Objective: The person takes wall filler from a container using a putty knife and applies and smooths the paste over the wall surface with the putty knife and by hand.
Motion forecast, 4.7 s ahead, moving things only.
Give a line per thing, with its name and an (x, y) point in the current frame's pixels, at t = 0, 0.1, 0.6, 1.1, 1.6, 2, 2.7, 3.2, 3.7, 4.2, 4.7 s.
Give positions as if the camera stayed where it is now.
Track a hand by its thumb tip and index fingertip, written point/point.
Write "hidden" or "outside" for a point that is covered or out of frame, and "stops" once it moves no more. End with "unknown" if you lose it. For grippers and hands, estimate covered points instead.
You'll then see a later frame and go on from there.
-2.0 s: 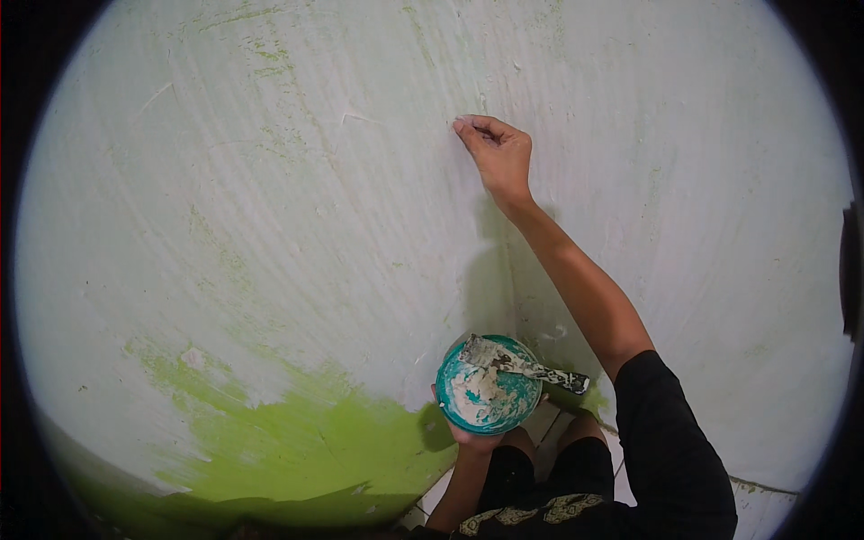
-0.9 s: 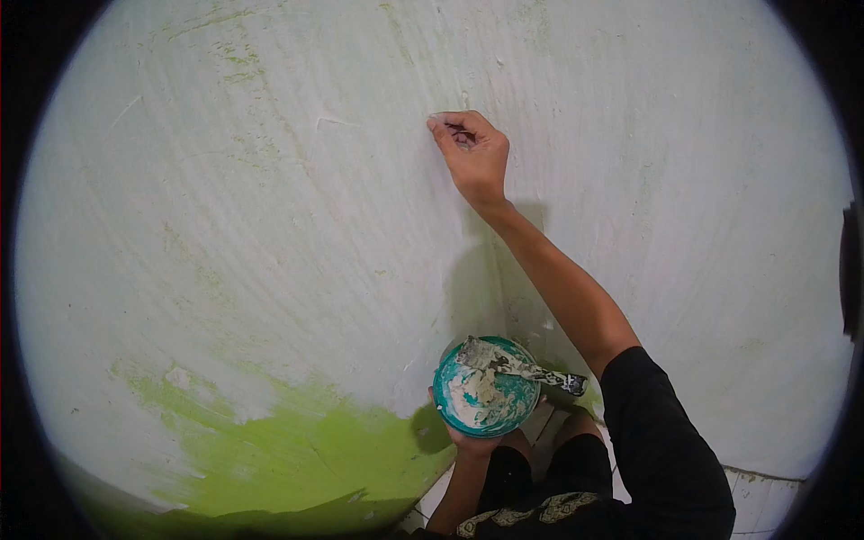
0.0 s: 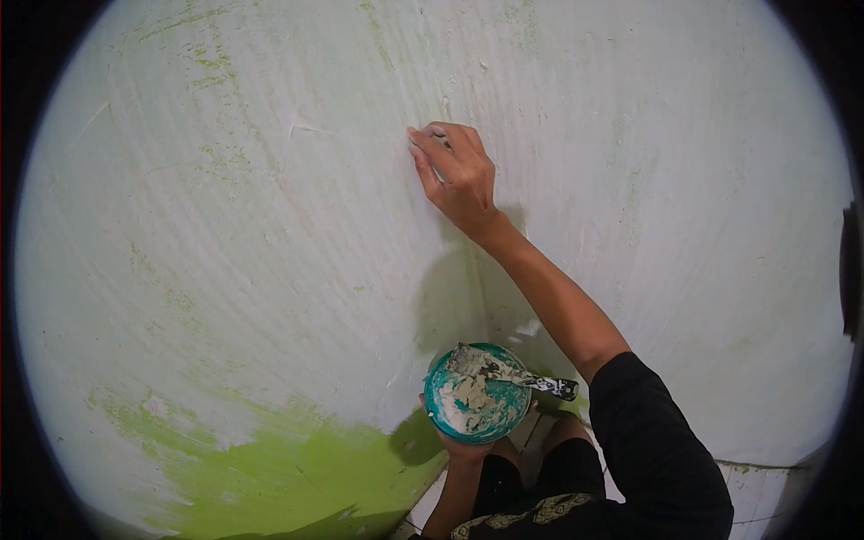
right hand: (418, 153)/(415, 135) (429, 163)/(424, 146) (446, 160)/(420, 132) (439, 160)/(416, 133) (455, 190)/(446, 154) (504, 249)/(491, 187) (490, 211)/(483, 145) (492, 203)/(480, 140) (506, 203)/(481, 151) (497, 195)/(470, 145) (501, 172)/(475, 113)

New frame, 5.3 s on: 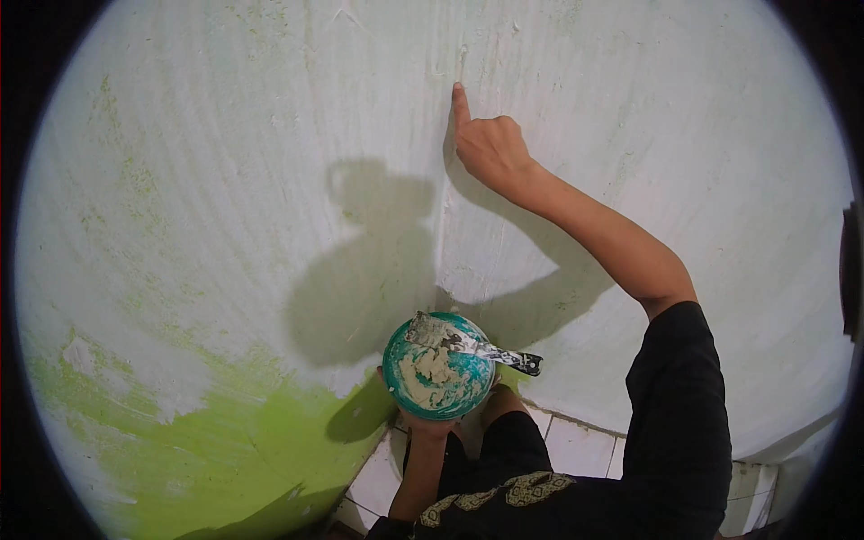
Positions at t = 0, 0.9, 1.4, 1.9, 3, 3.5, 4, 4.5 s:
right hand: (473, 140)/(462, 86) (470, 154)/(451, 103) (489, 134)/(460, 85) (499, 181)/(475, 142) (502, 382)/(488, 353) (511, 379)/(498, 350) (499, 381)/(486, 355) (473, 386)/(462, 368)

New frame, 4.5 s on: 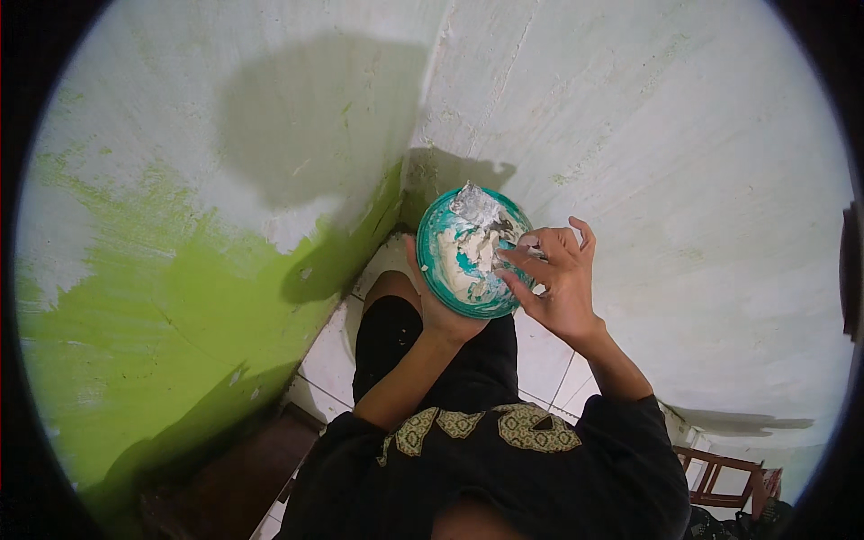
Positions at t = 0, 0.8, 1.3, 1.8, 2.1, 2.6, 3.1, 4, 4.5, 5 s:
teal container of wall filler: (474, 252) (471, 252) (473, 249) (470, 249) (447, 245) hidden hidden hidden hidden hidden
black-handled putty knife: (502, 227) (495, 221) (500, 219) (496, 220) (471, 218) hidden hidden hidden hidden hidden
left hand: (403, 243)/(471, 215) (404, 240)/(472, 211) (402, 239)/(468, 211) (396, 245)/(456, 213) (385, 245)/(439, 219) unknown
right hand: (509, 278)/(505, 256) (505, 268)/(505, 252) (511, 273)/(512, 261) (510, 279)/(514, 260) (493, 270)/(499, 253) (494, 262)/(499, 250) (498, 260)/(500, 244) stops

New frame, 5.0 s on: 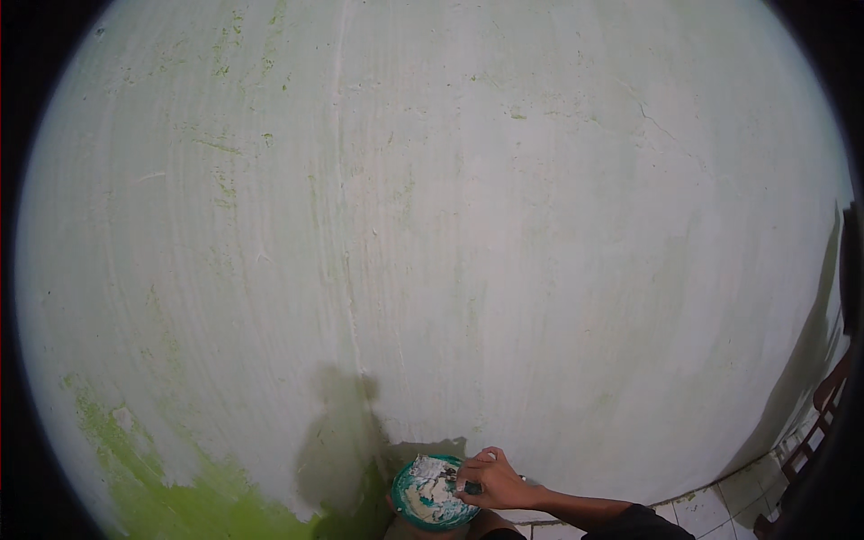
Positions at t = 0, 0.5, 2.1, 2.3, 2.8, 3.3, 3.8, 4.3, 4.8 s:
teal container of wall filler: hidden hidden (431, 505) (435, 506) (440, 499) (436, 506) (452, 468) (452, 493) (446, 503)
black-handled putty knife: hidden hidden (434, 484) (434, 486) (438, 475) (437, 486) (445, 446) (442, 454) (439, 462)
right hand: (460, 494)/(462, 486) (460, 497)/(458, 489) (460, 502)/(455, 496) (457, 502)/(452, 495) (468, 475)/(461, 474) (465, 467)/(457, 466) (435, 358)/(428, 359) (395, 300)/(398, 287) (388, 301)/(393, 287)

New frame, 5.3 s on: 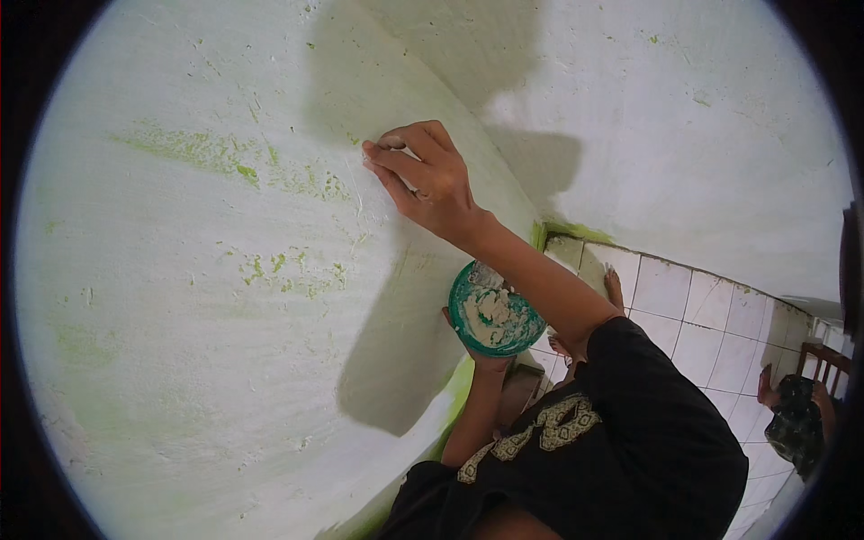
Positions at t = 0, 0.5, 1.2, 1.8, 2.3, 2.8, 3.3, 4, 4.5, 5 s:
black-handled putty knife: (491, 277) hidden hidden hidden hidden (501, 281) (496, 275) (511, 278) (514, 276) (527, 285)
right hand: (373, 166)/(370, 153) (394, 181)/(384, 163) (401, 191)/(378, 158) (421, 199)/(387, 162) (421, 208)/(380, 169) (425, 198)/(384, 165) (393, 204)/(348, 129) (343, 105)/(317, 42) (358, 112)/(318, 63) (359, 87)/(330, 42)

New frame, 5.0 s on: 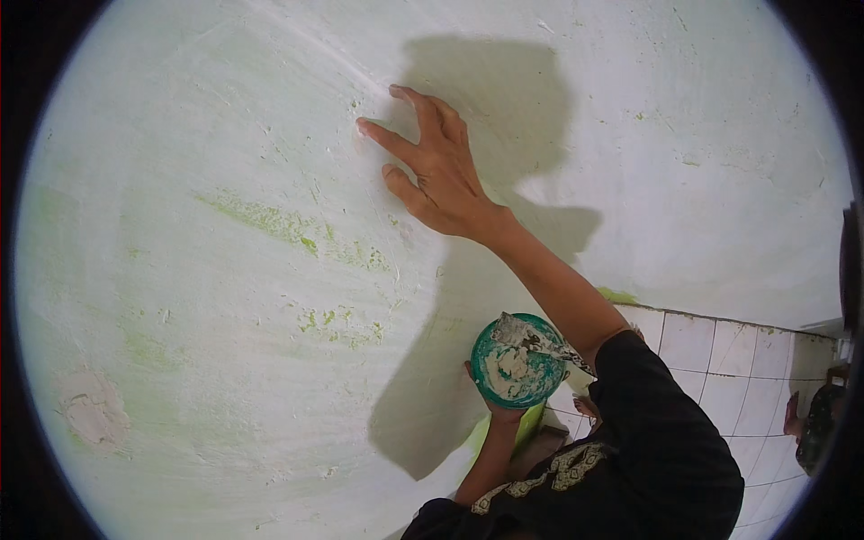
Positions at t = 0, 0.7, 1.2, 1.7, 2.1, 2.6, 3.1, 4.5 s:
right hand: (393, 173)/(369, 133) (397, 182)/(364, 149) (376, 166)/(379, 97) (342, 191)/(367, 99) (348, 188)/(369, 100) (381, 189)/(378, 120) (368, 169)/(368, 108) (350, 197)/(358, 105)

